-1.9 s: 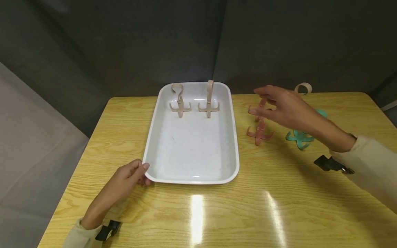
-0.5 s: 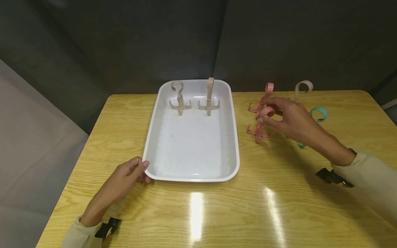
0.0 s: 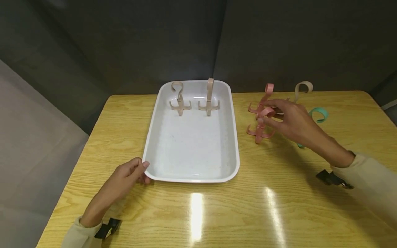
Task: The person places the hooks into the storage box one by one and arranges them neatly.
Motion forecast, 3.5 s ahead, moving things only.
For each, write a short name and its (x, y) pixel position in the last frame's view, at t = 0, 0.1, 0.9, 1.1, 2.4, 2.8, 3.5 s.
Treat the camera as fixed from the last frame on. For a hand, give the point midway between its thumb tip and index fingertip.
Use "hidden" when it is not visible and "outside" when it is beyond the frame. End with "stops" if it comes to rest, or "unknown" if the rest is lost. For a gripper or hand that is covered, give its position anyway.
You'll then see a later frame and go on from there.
pink plastic hook: (261, 127) (260, 127) (260, 127) (260, 127) (260, 124) (260, 120) (259, 108)
right hand: (264, 113) (264, 113) (265, 114) (265, 114) (265, 112) (265, 108) (265, 94)

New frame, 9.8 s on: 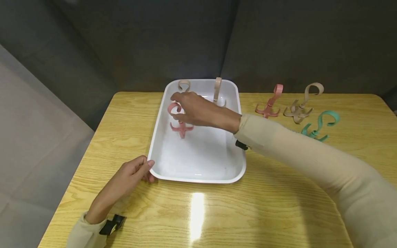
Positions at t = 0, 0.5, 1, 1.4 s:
right hand: (180, 111) (182, 109) (190, 106) (197, 105)

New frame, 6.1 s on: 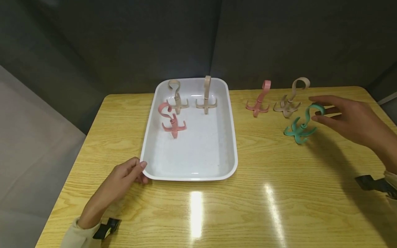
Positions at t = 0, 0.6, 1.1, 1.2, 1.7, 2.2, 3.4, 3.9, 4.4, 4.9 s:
green plastic hook: (304, 125) (304, 125) (304, 125) (303, 125) (302, 123) (299, 120) (280, 109) (262, 102) (248, 99) (232, 98)
right hand: (314, 108) (314, 110) (316, 111) (315, 110) (317, 108) (316, 104) (297, 93) (281, 86) (265, 83) (245, 82)

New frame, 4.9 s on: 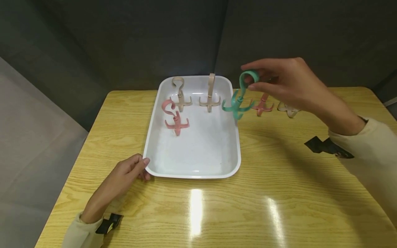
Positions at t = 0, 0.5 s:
green plastic hook: (240, 96) (229, 98)
right hand: (250, 81) (237, 85)

